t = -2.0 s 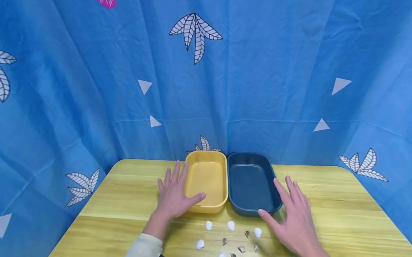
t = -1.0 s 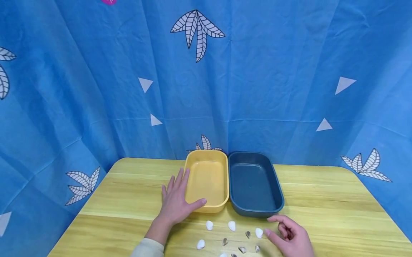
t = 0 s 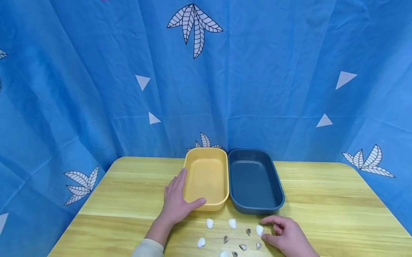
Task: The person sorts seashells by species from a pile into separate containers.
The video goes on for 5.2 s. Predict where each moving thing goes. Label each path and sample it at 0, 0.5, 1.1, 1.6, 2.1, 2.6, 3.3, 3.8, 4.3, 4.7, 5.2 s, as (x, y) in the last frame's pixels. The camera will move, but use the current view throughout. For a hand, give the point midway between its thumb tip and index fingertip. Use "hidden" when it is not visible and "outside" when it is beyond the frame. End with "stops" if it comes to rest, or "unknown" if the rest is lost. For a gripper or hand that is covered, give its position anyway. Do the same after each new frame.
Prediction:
white seashell: (259, 230) (260, 230) (260, 231) (260, 232) (261, 232) (259, 231) (249, 220) (239, 205) (224, 181) (215, 170) (210, 163)
right hand: (260, 229) (258, 229) (259, 230) (259, 230) (260, 230) (258, 229) (249, 219) (238, 204) (225, 181) (216, 169) (212, 162)

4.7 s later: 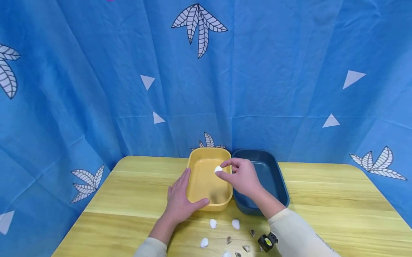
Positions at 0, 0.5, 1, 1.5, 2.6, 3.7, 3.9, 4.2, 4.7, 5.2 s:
white seashell: (218, 170) (214, 163) (212, 165) (212, 166) (213, 179) stops
right hand: (220, 169) (216, 162) (214, 165) (214, 165) (217, 166) (226, 195) (229, 202) (232, 211) (234, 220) (235, 225)

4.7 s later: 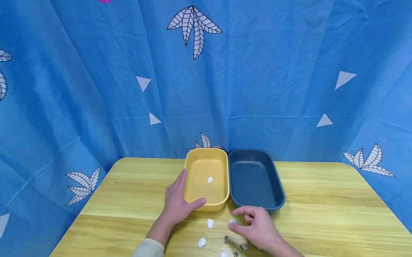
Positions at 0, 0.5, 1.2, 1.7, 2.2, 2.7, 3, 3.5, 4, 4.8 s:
white seashell: (232, 222) (232, 222) (233, 223) (233, 223) (234, 228) (234, 230) (235, 230) (233, 229) (225, 218) (215, 184)
right hand: (231, 219) (232, 224) (233, 224) (231, 225) (235, 230) (233, 230) (234, 230) (233, 228) (225, 218) (216, 184)

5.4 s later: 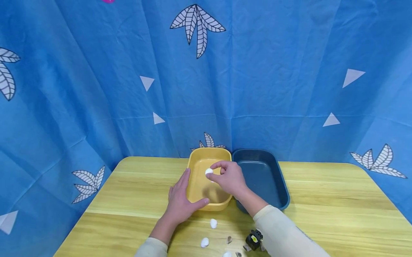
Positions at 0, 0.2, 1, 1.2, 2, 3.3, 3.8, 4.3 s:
white seashell: (209, 172) (208, 171) (206, 172) (206, 175) (207, 186) stops
right hand: (210, 172) (209, 170) (208, 171) (208, 171) (211, 174) (215, 219) (212, 224) (212, 224)

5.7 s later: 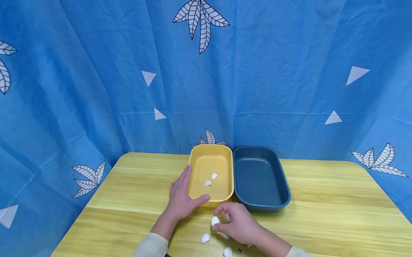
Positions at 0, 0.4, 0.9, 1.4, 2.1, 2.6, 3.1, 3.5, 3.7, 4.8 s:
white seashell: (215, 221) (215, 214) (217, 195) (216, 173) (222, 166) (221, 168) (221, 185) stops
right hand: (214, 221) (214, 213) (217, 194) (217, 173) (222, 166) (222, 168) (222, 168) (221, 169) (221, 174) (225, 227)

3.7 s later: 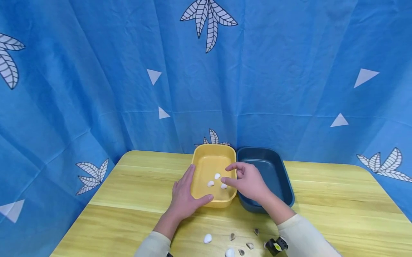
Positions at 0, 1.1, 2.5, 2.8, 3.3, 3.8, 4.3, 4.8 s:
white seashell: (230, 253) (230, 253) (229, 254) (230, 254) (230, 254) (230, 252) (231, 237) (232, 208)
right hand: (225, 175) (228, 228) (232, 254) (233, 255) (233, 255) (232, 252) (230, 237) (233, 209)

